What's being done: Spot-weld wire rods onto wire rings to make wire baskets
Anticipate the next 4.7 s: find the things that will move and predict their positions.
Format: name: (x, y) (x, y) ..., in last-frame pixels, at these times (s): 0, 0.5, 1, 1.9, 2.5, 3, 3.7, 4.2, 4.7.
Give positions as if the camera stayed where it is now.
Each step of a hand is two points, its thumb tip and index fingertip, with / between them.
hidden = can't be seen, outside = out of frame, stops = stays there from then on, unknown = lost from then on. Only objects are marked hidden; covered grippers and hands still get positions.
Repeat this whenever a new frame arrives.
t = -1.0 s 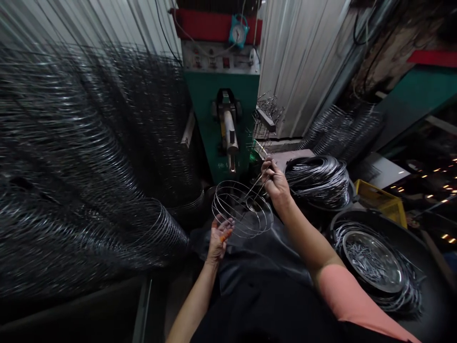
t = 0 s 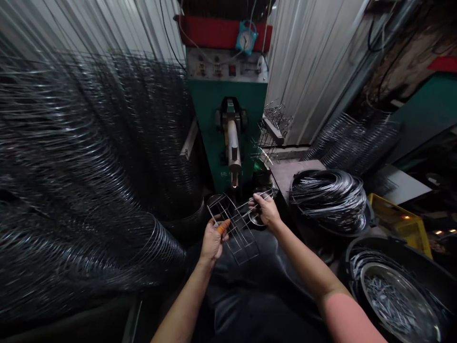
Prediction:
round wire basket with arched handle: (236, 227) (236, 208) (236, 206) (233, 202) (232, 199) (230, 197) (231, 208) (236, 230) (231, 248)
left hand: (229, 221)/(219, 216) (232, 199)/(223, 197) (231, 196)/(222, 196) (228, 195)/(218, 195) (226, 192)/(216, 192) (225, 189)/(216, 189) (223, 207)/(218, 204) (208, 224)/(213, 223) (200, 238)/(204, 229)
right hand: (253, 194)/(256, 196) (252, 177)/(255, 179) (249, 174)/(252, 176) (248, 175)/(248, 179) (244, 172)/(246, 176) (242, 170)/(245, 174) (245, 184)/(247, 187) (245, 208)/(246, 209) (285, 204)/(281, 204)

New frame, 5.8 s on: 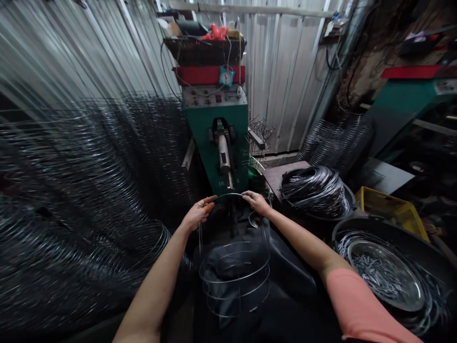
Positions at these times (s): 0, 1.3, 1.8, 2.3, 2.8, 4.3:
round wire basket with arched handle: (234, 267) (241, 249) (238, 247) (238, 247) (237, 247) (241, 251)
left hand: (216, 204)/(217, 197) (221, 193)/(224, 191) (220, 191)/(224, 189) (221, 190)/(224, 190) (222, 189)/(223, 191) (220, 192)/(221, 193)
right hand: (243, 196)/(241, 196) (238, 190)/(235, 189) (238, 189)/(235, 188) (237, 189)/(235, 189) (238, 188)/(238, 191) (242, 196)/(242, 195)

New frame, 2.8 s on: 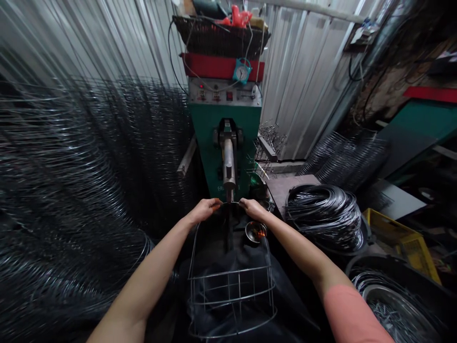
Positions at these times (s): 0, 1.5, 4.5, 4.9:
round wire basket with arched handle: (232, 284) (237, 295) (232, 267) (213, 265)
short metal rod: hidden hidden (363, 283) (245, 226)
left hand: (221, 206)/(223, 206) (219, 212)/(220, 211) (226, 285)/(211, 261) (214, 280)/(195, 258)
right hand: (240, 205)/(240, 208) (245, 219)/(245, 216) (362, 282)/(355, 277) (246, 228)/(248, 232)

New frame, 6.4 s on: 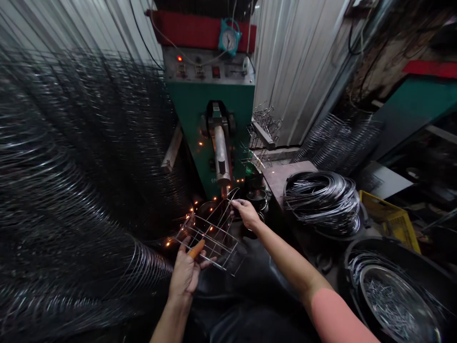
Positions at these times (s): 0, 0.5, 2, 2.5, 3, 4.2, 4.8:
round wire basket with arched handle: (208, 240) (207, 241) hidden hidden hidden (215, 277) (216, 277)
short metal rod: hidden hidden hidden (400, 309) (318, 250) (236, 226) (236, 221)
right hand: (232, 201)/(231, 206) (230, 237)/(226, 241) (400, 307)/(398, 300) (402, 309)/(398, 303) (320, 250)/(316, 250) (238, 227)/(240, 234) (238, 222)/(238, 228)

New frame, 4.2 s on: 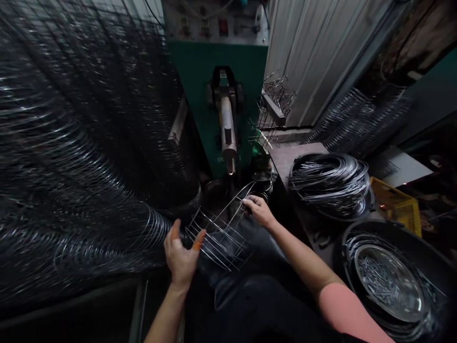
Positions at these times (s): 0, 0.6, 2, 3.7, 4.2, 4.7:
round wire basket with arched handle: (220, 240) (220, 240) (209, 213) outside hidden hidden
left hand: (205, 231)/(185, 219) (239, 208)/(232, 199) (230, 182)/(223, 181) outside unknown
right hand: (242, 200)/(244, 207) (243, 195)/(242, 201) (236, 214)/(233, 213) unknown

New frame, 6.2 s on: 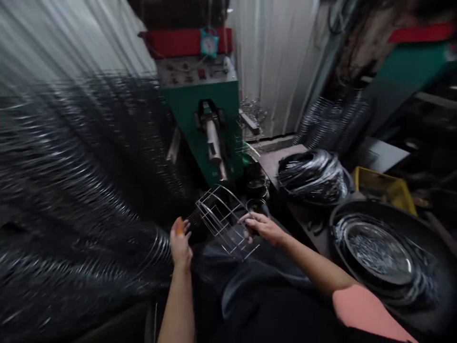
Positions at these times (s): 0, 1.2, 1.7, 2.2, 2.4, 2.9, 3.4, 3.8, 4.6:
round wire basket: (227, 222) hidden hidden (230, 215) (221, 207) (208, 224) (207, 218) (210, 208) (216, 202)
pair of curved wire rods: hidden hidden hidden (373, 110) (313, 149) (236, 199) (232, 189) (236, 184) (241, 184)
right hand: (242, 221)/(237, 224) (322, 152)/(327, 154) (330, 153)/(330, 154) (377, 113)/(369, 117) (321, 150)/(312, 152) (246, 200)/(244, 202) (240, 183)/(235, 185) (246, 181)/(244, 180) (246, 181)/(249, 181)

